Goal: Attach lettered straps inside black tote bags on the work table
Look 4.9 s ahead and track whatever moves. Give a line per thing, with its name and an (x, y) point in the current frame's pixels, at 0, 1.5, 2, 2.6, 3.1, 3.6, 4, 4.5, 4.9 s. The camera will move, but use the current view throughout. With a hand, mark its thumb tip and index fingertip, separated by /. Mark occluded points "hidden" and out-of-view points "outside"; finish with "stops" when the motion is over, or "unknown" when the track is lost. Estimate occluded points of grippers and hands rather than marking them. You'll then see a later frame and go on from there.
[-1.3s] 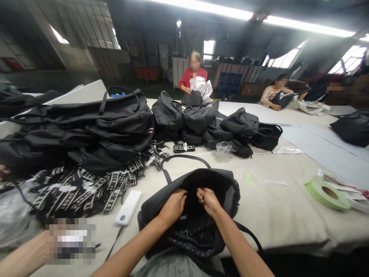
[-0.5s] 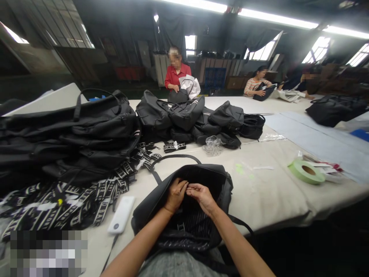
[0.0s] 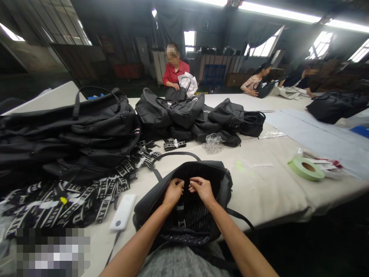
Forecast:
left hand: (183, 182)/(184, 184) (184, 188)/(187, 189) (179, 185)/(181, 181) (183, 185)/(185, 185) (181, 188)/(184, 189) (182, 192)/(187, 191) (184, 196)/(188, 195) (184, 196)/(187, 192) (185, 195)/(187, 192)
right hand: (189, 182)/(189, 181) (184, 185)/(184, 187) (184, 187)/(186, 183) (183, 185)/(187, 184) (184, 184)/(184, 185) (186, 187)/(183, 189) (185, 187)/(185, 188) (184, 186)/(184, 184) (183, 183)/(185, 185)

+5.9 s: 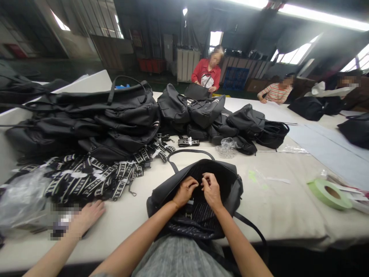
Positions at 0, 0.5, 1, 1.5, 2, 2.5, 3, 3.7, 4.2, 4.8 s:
black tote bag with patterned lining: (195, 199) (198, 206) (199, 204) (197, 203) (196, 203) (198, 203) (202, 204) (197, 196) (197, 197) (192, 198)
left hand: (196, 184)/(198, 187) (195, 190)/(196, 190) (177, 200)/(178, 193) (95, 217)/(107, 215) (97, 223)/(102, 207) (109, 212)/(118, 207) (69, 227)/(92, 209) (170, 193)/(170, 188) (177, 179)/(176, 168) (169, 183)/(177, 177)
right hand: (203, 178)/(203, 179) (204, 191)/(203, 192) (202, 194)/(199, 195) (203, 193)/(201, 196) (201, 193)/(200, 195) (201, 193)/(200, 197) (198, 188)/(197, 188) (193, 184)/(191, 181) (196, 178)/(194, 181) (194, 180)/(192, 179)

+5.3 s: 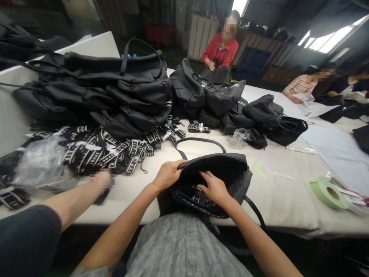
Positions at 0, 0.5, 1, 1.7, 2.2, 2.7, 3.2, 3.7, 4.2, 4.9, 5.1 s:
black tote bag with patterned lining: (205, 185) (205, 176) (210, 177) (203, 179) stops
left hand: (182, 167)/(189, 162) (215, 193)/(216, 174) (231, 205)/(226, 205) (204, 167)/(202, 170) (205, 178)/(206, 175) (207, 185)/(210, 180) (208, 188)/(212, 182) (207, 188)/(210, 182) (213, 190)/(213, 187) (208, 194)/(210, 191) (208, 194)/(211, 191)
right hand: (200, 186)/(197, 176) (253, 198)/(248, 189) (246, 216)/(242, 205) (228, 217)/(224, 214) (222, 203)/(219, 203) (213, 199)/(214, 201) (214, 200)/(213, 203) (216, 203)/(214, 205) (214, 200)/(214, 198) (216, 205)/(214, 207) (216, 205)/(214, 209)

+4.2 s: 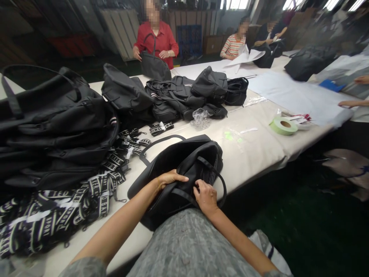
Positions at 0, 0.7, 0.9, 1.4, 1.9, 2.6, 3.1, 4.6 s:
black tote bag with patterned lining: (176, 178) (177, 178) (177, 178) (177, 183) (178, 164) (173, 183) (173, 182) (177, 180)
right hand: (196, 187)/(195, 186) (200, 190)/(199, 193) (199, 190)/(199, 195) (198, 192)/(197, 196) (198, 190)/(197, 189) (246, 187)/(244, 181) (220, 168)/(219, 166) (206, 194)/(207, 195)

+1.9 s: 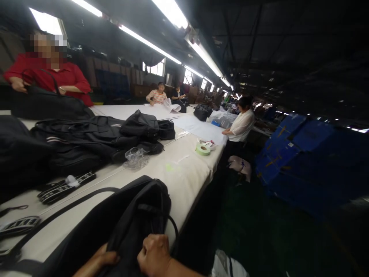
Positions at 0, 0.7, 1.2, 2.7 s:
black tote bag with patterned lining: (110, 231) (102, 268) (100, 267) (109, 258)
right hand: (145, 252)/(145, 251) (193, 213)/(190, 207) (166, 205)/(166, 204) (156, 249)/(158, 251)

